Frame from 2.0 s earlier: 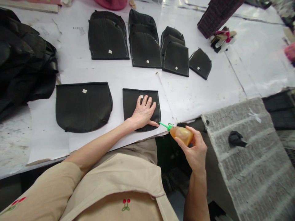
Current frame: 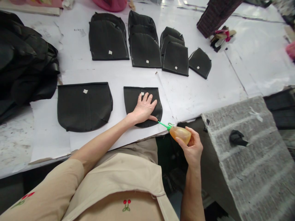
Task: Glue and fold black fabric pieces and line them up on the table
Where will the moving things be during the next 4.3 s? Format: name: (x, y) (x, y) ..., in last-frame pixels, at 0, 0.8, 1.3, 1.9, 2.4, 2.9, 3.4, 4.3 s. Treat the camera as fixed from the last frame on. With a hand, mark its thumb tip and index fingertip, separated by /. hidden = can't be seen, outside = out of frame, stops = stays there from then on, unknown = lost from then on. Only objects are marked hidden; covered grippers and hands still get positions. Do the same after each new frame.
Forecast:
glue bottle with green nozzle: (180, 135) (177, 138) (174, 138) (173, 139) (173, 140) (173, 141) (172, 142) (164, 144)
right hand: (176, 137)/(186, 128) (173, 141)/(183, 132) (170, 141)/(180, 133) (169, 143)/(179, 134) (169, 143)/(179, 134) (169, 145)/(179, 136) (168, 145)/(178, 136) (160, 147)/(169, 138)

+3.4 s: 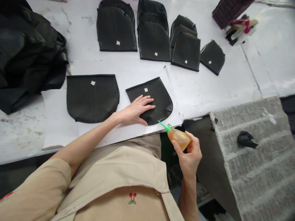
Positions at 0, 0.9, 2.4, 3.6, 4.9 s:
glue bottle with green nozzle: (179, 139) (170, 140) (182, 140) (180, 140) (167, 136)
black fabric pocket piece: (150, 101) (151, 101) (155, 98) stops
left hand: (149, 125)/(156, 108) (148, 123)/(156, 107) (162, 116)/(162, 102) (161, 116)/(161, 103) (141, 100)/(141, 96)
right hand: (174, 142)/(185, 133) (165, 143)/(176, 135) (177, 142)/(190, 136) (174, 141)/(187, 137) (161, 138)/(173, 132)

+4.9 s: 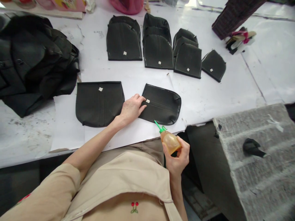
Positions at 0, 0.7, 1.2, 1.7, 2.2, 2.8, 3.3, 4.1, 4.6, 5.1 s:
glue bottle with green nozzle: (170, 141) (159, 135) (154, 131) (186, 132) (211, 121) (224, 135) (218, 135) (208, 134) (181, 118) (167, 114)
black fabric pocket piece: (160, 105) (161, 105) (161, 105) (160, 107) (159, 110) (192, 88) (225, 70) (215, 79) stops
black fabric pocket piece: (100, 104) (100, 104) (100, 104) (100, 104) (100, 104) (100, 104) (100, 104) (100, 104) (100, 103) (123, 110)
left hand: (145, 105)/(145, 102) (141, 105)/(139, 104) (141, 105)/(139, 106) (142, 104)/(139, 107) (148, 105)/(148, 100) (195, 85)/(199, 76) (228, 78)/(226, 72) (195, 109)/(197, 106) (118, 120)/(117, 107) (139, 129)/(138, 116)
right hand: (164, 144)/(177, 138) (154, 138)/(165, 130) (149, 134)/(159, 126) (195, 130)/(187, 125) (222, 122)/(214, 119) (236, 138)/(227, 132) unknown

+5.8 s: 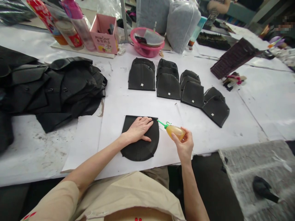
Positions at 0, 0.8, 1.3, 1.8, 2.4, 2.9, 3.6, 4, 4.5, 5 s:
glue bottle with green nozzle: (176, 132) (175, 132) (175, 136) (177, 141) (178, 146) (178, 152) (179, 156) (178, 160) (178, 165) (175, 169)
left hand: (151, 141)/(153, 123) (151, 140)/(153, 123) (151, 140)/(152, 124) (151, 139)/(152, 123) (151, 139)/(152, 124) (151, 138)/(152, 123) (152, 152)/(151, 147) (152, 151)/(151, 146) (152, 150)/(151, 147) (150, 148)/(152, 146)
right hand: (172, 133)/(181, 128) (171, 134)/(179, 126) (172, 138)/(179, 130) (173, 143)/(180, 134) (174, 150)/(181, 140) (174, 156)/(181, 145) (175, 160)/(182, 149) (174, 164)/(182, 152) (174, 169)/(182, 158) (172, 173)/(179, 161)

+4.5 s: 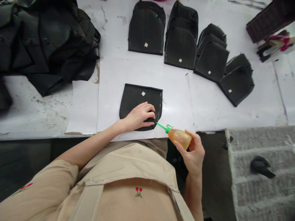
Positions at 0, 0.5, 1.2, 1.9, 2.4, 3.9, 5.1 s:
glue bottle with green nozzle: (180, 138) (176, 141) (177, 142) (188, 142) (180, 140) (174, 145) (167, 145)
left hand: (153, 122)/(153, 119) (151, 121)/(154, 119) (153, 121)/(154, 119) (158, 119)/(159, 113) (159, 119)/(160, 112) (160, 118)/(160, 111) (149, 121)/(153, 116)
right hand: (175, 141)/(185, 132) (172, 145)/(181, 135) (173, 145)/(182, 135) (184, 144)/(195, 137) (175, 142)/(187, 135) (169, 148)/(181, 140) (163, 149)/(173, 140)

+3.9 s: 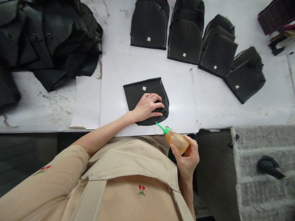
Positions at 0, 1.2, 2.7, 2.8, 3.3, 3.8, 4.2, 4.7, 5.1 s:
glue bottle with green nozzle: (177, 142) (169, 141) (176, 139) (178, 138) (184, 140) (181, 138) (181, 137) (174, 137) (172, 136)
black fabric pocket piece: (147, 101) (148, 100) (149, 98) (149, 98) (150, 94) stops
left hand: (162, 114)/(163, 107) (152, 117)/(155, 112) (143, 116)/(151, 113) (143, 117)/(151, 113) (158, 111)/(158, 104) (159, 111)/(159, 104) stops
right hand: (172, 145)/(184, 137) (165, 145)/(176, 136) (177, 140)/(181, 132) (180, 139)/(181, 131) (182, 140)/(192, 136) (177, 139)/(189, 135) (176, 138)/(189, 135) (170, 138)/(182, 134) (166, 137)/(179, 133)

